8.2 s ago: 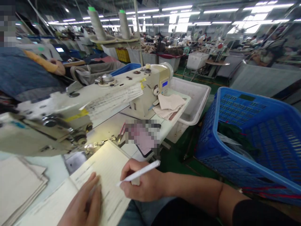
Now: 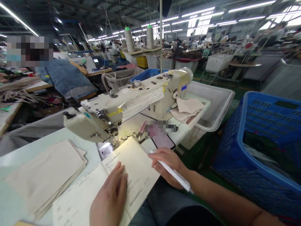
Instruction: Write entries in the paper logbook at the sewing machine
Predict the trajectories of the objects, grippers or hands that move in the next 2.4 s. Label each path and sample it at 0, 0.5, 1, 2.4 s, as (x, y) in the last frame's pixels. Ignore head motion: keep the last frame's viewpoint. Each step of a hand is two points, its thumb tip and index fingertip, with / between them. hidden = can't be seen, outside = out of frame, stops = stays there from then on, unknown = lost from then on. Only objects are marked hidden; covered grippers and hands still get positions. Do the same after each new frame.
white pen: (171, 171) (167, 169) (170, 170) (164, 182)
left hand: (127, 177)/(124, 167) (126, 181)/(123, 173) (120, 181)/(117, 173) unknown
right hand: (155, 165)/(149, 158) (153, 167)/(151, 163) (155, 168)/(151, 164) (152, 182)/(150, 177)

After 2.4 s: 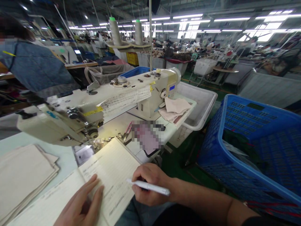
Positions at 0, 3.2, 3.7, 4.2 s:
white pen: (149, 186) hidden (184, 171) (144, 187)

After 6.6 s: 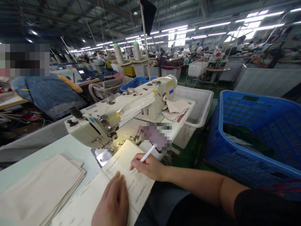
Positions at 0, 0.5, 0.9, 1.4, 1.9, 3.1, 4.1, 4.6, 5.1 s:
white pen: (143, 158) (144, 158) (146, 158) (145, 157) (129, 157) (128, 156) (129, 156) (129, 155) (134, 147)
right hand: (131, 163)/(130, 170) (131, 163)/(133, 170) (131, 163)/(134, 169) (130, 165)/(135, 165) (119, 167)/(123, 163) (118, 165)/(124, 162) (120, 163)/(125, 161) (121, 162)/(126, 160) (124, 158)/(128, 157)

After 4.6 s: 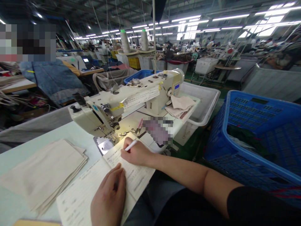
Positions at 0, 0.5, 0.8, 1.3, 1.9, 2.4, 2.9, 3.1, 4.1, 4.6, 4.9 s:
white pen: (129, 146) (135, 139) (138, 142) (144, 149) (154, 144) (157, 155) stops
right hand: (121, 152)/(126, 151) (124, 148)/(128, 148) (127, 148)/(131, 148) (129, 154)/(130, 152) (141, 151)/(146, 151) (144, 163)/(150, 160) stops

